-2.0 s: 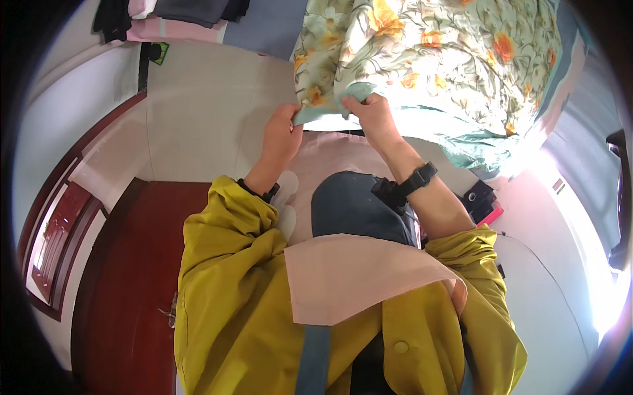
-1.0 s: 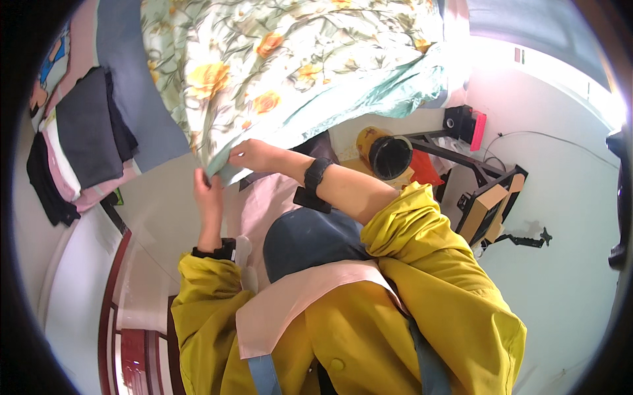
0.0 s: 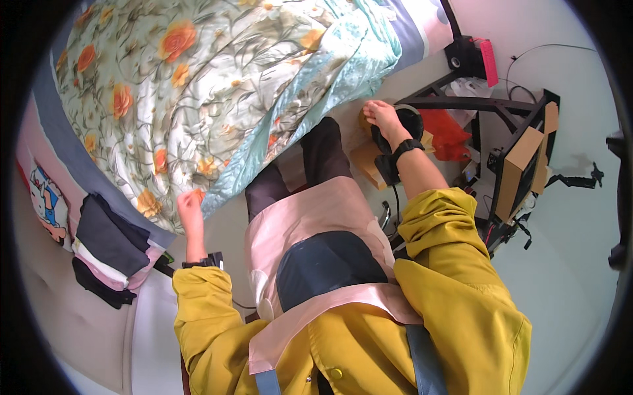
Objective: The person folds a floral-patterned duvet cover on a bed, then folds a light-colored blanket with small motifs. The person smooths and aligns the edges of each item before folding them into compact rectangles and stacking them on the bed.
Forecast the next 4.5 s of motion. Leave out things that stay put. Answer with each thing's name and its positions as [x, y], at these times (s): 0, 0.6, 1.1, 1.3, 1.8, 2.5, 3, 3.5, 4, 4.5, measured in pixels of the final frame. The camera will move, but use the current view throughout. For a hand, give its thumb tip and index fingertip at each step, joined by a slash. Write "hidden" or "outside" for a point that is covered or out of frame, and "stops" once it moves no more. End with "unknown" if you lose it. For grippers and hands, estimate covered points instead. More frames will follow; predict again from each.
floral duvet cover with light blue trim: [213, 94] [242, 51] [293, 35] [300, 37] [328, 40] [295, 37] [312, 32] [304, 39] [295, 39] [265, 24]
left hand: [194, 196]/[190, 192] [337, 79]/[320, 70] [360, 78]/[353, 76] [367, 89]/[363, 89] [383, 101]/[390, 91] [331, 43]/[313, 35] [366, 74]/[365, 78] [363, 98]/[360, 98] [361, 117]/[364, 113] [324, 9]/[310, 15]
right hand: [369, 103]/[365, 103] [365, 85]/[369, 85] [351, 89]/[366, 79] [371, 86]/[372, 82] [400, 92]/[390, 87] [385, 94]/[380, 93] [375, 83]/[357, 82] [369, 99]/[361, 97] [382, 96]/[368, 98] [366, 101]/[362, 97]

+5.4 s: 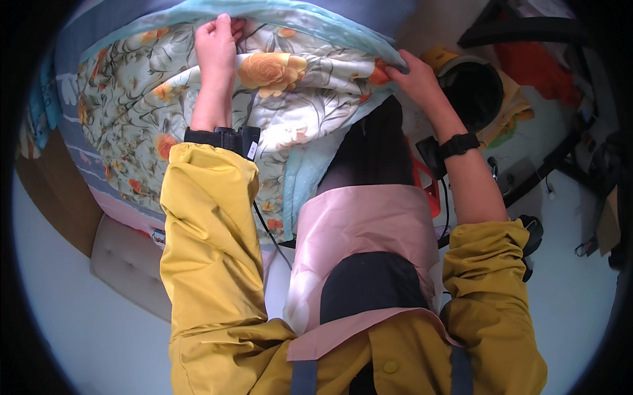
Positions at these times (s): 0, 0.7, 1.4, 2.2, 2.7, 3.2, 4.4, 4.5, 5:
floral duvet cover with light blue trim: [228, 104] [223, 99] [238, 88] [245, 82] [251, 82] [259, 84] [242, 154] [249, 161] [295, 148]
left hand: [223, 14]/[228, 20] [265, 99]/[251, 91] [327, 65]/[346, 39] [310, 58]/[305, 51] [304, 56]/[305, 43] [302, 38]/[306, 24] [298, 169]/[293, 167] [310, 181]/[307, 179] [300, 220]/[308, 216]
right hand: [388, 68]/[390, 60] [391, 72]/[392, 66] [382, 85]/[375, 75] [377, 69]/[378, 51] [376, 69]/[374, 52] [389, 65]/[383, 52] [375, 87]/[369, 83] [390, 77]/[381, 73] [375, 87]/[372, 89]

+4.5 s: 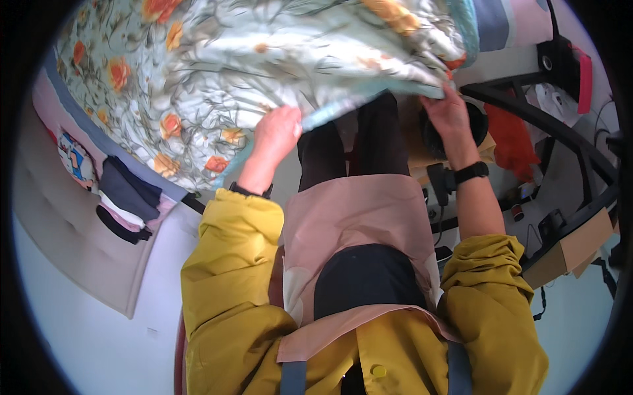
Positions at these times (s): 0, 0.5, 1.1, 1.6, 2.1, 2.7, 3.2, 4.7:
floral duvet cover with light blue trim: [242, 64] [273, 87] [278, 72] [220, 73] [224, 77] [190, 99] [154, 138] [199, 78]
left hand: [294, 124]/[292, 120] [239, 168]/[248, 166] [224, 190]/[227, 192] [175, 164]/[178, 165] [206, 179]/[207, 180] [204, 182]/[204, 183] [218, 200]/[214, 203] [219, 171]/[224, 161]
right hand: [443, 81]/[432, 72] [413, 78]/[402, 77] [366, 89]/[364, 87] [379, 91]/[380, 92] [362, 101]/[359, 102] [292, 121]/[304, 126] [167, 170]/[165, 170] [224, 124]/[219, 116]

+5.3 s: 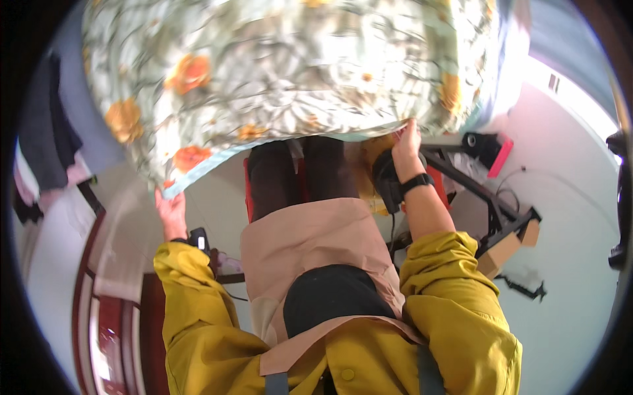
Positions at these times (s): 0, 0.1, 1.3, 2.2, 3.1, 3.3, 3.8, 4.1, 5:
floral duvet cover with light blue trim: [287, 69] [286, 69] [288, 41] [292, 37] hidden hidden hidden hidden outside
left hand: [156, 187]/[162, 176] [151, 189]/[155, 181] [111, 213]/[118, 209] [117, 206]/[124, 200] unknown
right hand: [412, 120]/[407, 123] [419, 127]/[413, 129] [436, 127]/[426, 120] [447, 148]/[441, 140] unknown

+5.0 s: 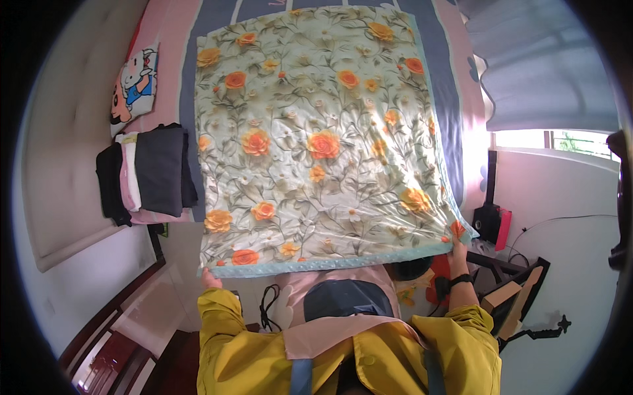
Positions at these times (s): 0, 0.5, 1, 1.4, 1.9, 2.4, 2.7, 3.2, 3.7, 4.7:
floral duvet cover with light blue trim: [318, 146] [319, 129] [318, 131] [319, 136] [323, 138] [317, 131] [309, 115] [300, 79] [303, 81] [310, 86]
left hand: [202, 265]/[206, 264] [170, 181]/[174, 178] [224, 189]/[226, 196] [254, 177]/[259, 176] [250, 175]/[257, 173] [228, 188]/[231, 189] [225, 195]/[227, 197] [197, 78]/[199, 83] [229, 123]/[234, 129] [348, 78]/[345, 69]
right hand: [452, 232]/[455, 224] [461, 125]/[456, 124] [424, 167]/[422, 170] [391, 160]/[386, 160] [405, 160]/[400, 159] [408, 164]/[406, 164] [414, 164]/[413, 163] [399, 37]/[397, 37] [397, 86]/[399, 96] [405, 90]/[405, 91]

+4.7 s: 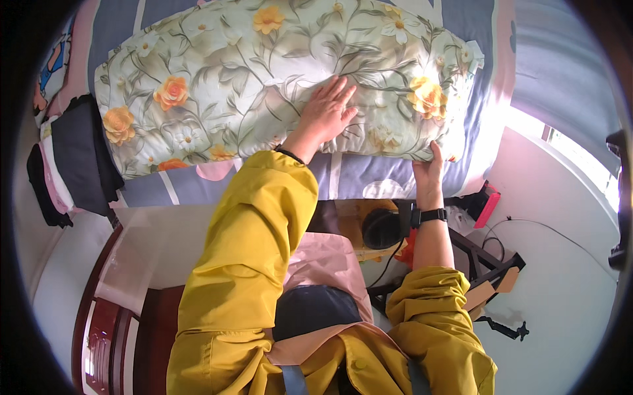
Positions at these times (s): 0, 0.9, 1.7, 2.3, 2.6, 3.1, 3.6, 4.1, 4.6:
floral duvet cover with light blue trim: [287, 84] [249, 87] [210, 86] [214, 84] [219, 84] [192, 115] [85, 155] [110, 143] [102, 136]
left hand: [355, 109]/[353, 86] [212, 84]/[236, 82] [133, 141]/[131, 140] [128, 128]/[131, 119] [142, 128]/[146, 122] [112, 185]/[114, 171] [89, 249]/[87, 241] [120, 212]/[126, 209] [83, 190]/[71, 187]
right hand: [433, 142]/[430, 135] [294, 144]/[271, 125] [255, 135]/[244, 107] [287, 96]/[297, 90] [289, 90]/[293, 90] [241, 112]/[262, 80] unknown

